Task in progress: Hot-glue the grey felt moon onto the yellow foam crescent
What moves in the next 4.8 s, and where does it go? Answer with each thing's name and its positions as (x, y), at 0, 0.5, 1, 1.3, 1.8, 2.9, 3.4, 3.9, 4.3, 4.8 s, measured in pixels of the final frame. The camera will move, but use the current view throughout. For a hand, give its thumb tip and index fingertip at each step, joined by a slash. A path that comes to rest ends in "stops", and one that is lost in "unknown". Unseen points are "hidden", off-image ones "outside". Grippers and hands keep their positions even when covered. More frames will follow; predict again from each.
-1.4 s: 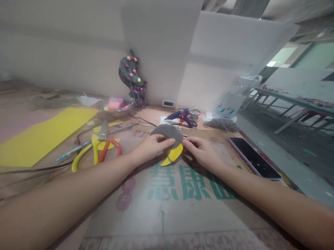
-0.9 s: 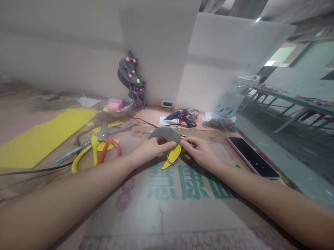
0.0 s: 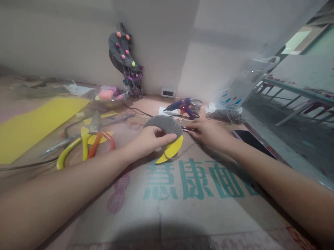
small thread snips: (190, 130) (198, 120) (195, 136) (196, 136) (196, 137) (192, 139) (187, 143) stops
left hand: (177, 136)/(171, 140) (177, 135)/(166, 148) (179, 133)/(169, 146) (179, 133)/(168, 146) (178, 139)/(177, 143) (174, 140)/(171, 146) (175, 142)/(173, 145) (176, 142)/(174, 147) stops
right hand: (189, 130)/(184, 130) (192, 124)/(187, 127) (183, 138)/(185, 143) (183, 138)/(186, 143) (183, 138)/(184, 143) (193, 142)/(186, 136) (191, 146)/(185, 141) stops

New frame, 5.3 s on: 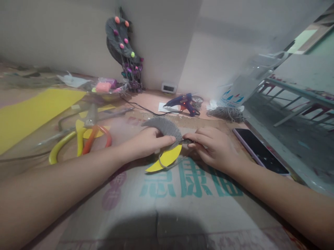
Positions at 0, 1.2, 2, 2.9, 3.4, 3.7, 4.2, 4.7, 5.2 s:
small thread snips: (189, 142) (191, 139) (189, 141) (189, 140) (193, 136) (195, 134) (200, 133) stops
right hand: (190, 144)/(184, 138) (192, 142)/(186, 135) (191, 142)/(184, 137) (190, 144)/(184, 138) (192, 139)/(186, 133) (185, 136)/(186, 140) (187, 135)/(189, 143) stops

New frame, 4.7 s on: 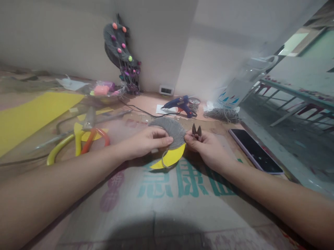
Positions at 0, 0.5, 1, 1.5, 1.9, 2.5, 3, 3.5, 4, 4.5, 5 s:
small thread snips: (197, 133) (196, 133) (192, 138) (193, 139) (193, 139) (194, 134) (193, 135) (194, 134) (188, 137) (187, 145) (185, 146)
left hand: (177, 140)/(166, 149) (176, 136)/(167, 146) (178, 141)/(169, 147) (176, 138)/(165, 146) (176, 137)/(164, 146) (178, 141)/(167, 147) (176, 140)/(166, 146) (175, 132)/(167, 146) (173, 134)/(167, 145) stops
right hand: (182, 136)/(186, 143) (183, 135)/(186, 142) (177, 145)/(176, 144) (175, 146)/(179, 146) (177, 146)/(181, 146) (181, 138)/(182, 142) (180, 140)/(182, 143) (181, 138)/(182, 143) (189, 143)/(184, 134) (185, 148)/(180, 144) (183, 149)/(179, 143)

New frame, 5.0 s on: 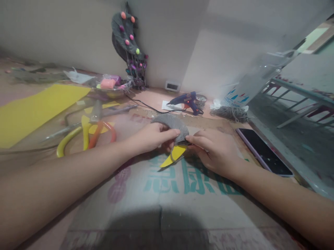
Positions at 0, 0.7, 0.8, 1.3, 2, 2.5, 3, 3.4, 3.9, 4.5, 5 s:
grey and yellow crescent moon: (183, 134) (182, 133) (183, 133) (183, 133) (182, 135) (182, 134) (182, 134) (182, 133) (185, 131) (187, 126) (187, 126)
small thread snips: (192, 144) (192, 143) (194, 142) (191, 145) (190, 146) (191, 145) (189, 146) (195, 141) (202, 138) (208, 133) (209, 134)
left hand: (180, 132)/(174, 143) (180, 132)/(175, 143) (181, 132)/(174, 143) (181, 132)/(174, 144) (181, 134)/(173, 145) (181, 133)/(173, 145) (182, 134)/(172, 146) (181, 133)/(174, 145) (183, 130)/(177, 142) (184, 136)/(178, 144) (185, 138)/(179, 144)
right hand: (190, 146)/(186, 140) (192, 145)/(187, 139) (192, 145)/(188, 139) (190, 147)/(185, 141) (191, 145)/(184, 142) (191, 147)/(186, 142) (191, 147)/(184, 143) (194, 144)/(188, 139) (189, 136)/(189, 143) (194, 131)/(194, 140) (194, 132)/(194, 140)

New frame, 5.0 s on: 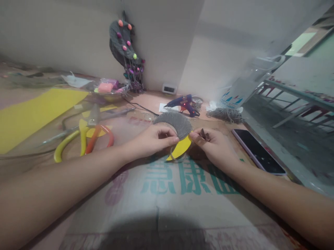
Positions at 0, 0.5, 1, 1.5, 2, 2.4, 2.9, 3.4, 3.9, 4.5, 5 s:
grey and yellow crescent moon: (183, 128) (184, 127) (183, 129) (181, 130) (181, 131) (181, 130) (180, 134) stops
small thread snips: (204, 135) (205, 135) (202, 136) (200, 138) (198, 139) (199, 139) (197, 139) (196, 142) (198, 142) (199, 132) (193, 142)
left hand: (181, 140)/(176, 145) (172, 130)/(170, 137) (178, 130)/(172, 139) (181, 138)/(172, 145) (178, 135)/(169, 144) (177, 133)/(169, 143) (179, 141)/(168, 147) (180, 142)/(168, 148) (178, 138)/(168, 145) stops
right hand: (190, 133)/(190, 142) (191, 133)/(192, 141) (188, 135)/(190, 144) (186, 137)/(186, 145) (184, 138)/(186, 146) (185, 137)/(187, 147) (182, 141)/(186, 147) (179, 144)/(188, 149) (183, 142)/(185, 147) (197, 139)/(193, 129) (193, 143)/(188, 139)

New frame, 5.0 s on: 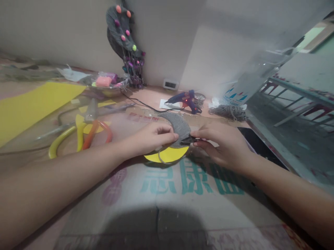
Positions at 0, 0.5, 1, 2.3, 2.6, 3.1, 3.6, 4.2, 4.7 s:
right hand: (196, 141)/(190, 137) (194, 142)/(190, 138) (195, 143)/(190, 137) (187, 143)/(190, 148) (187, 142)/(190, 147) (187, 143)/(191, 149) (186, 144)/(191, 150) (185, 141)/(189, 147) (198, 139)/(194, 135)

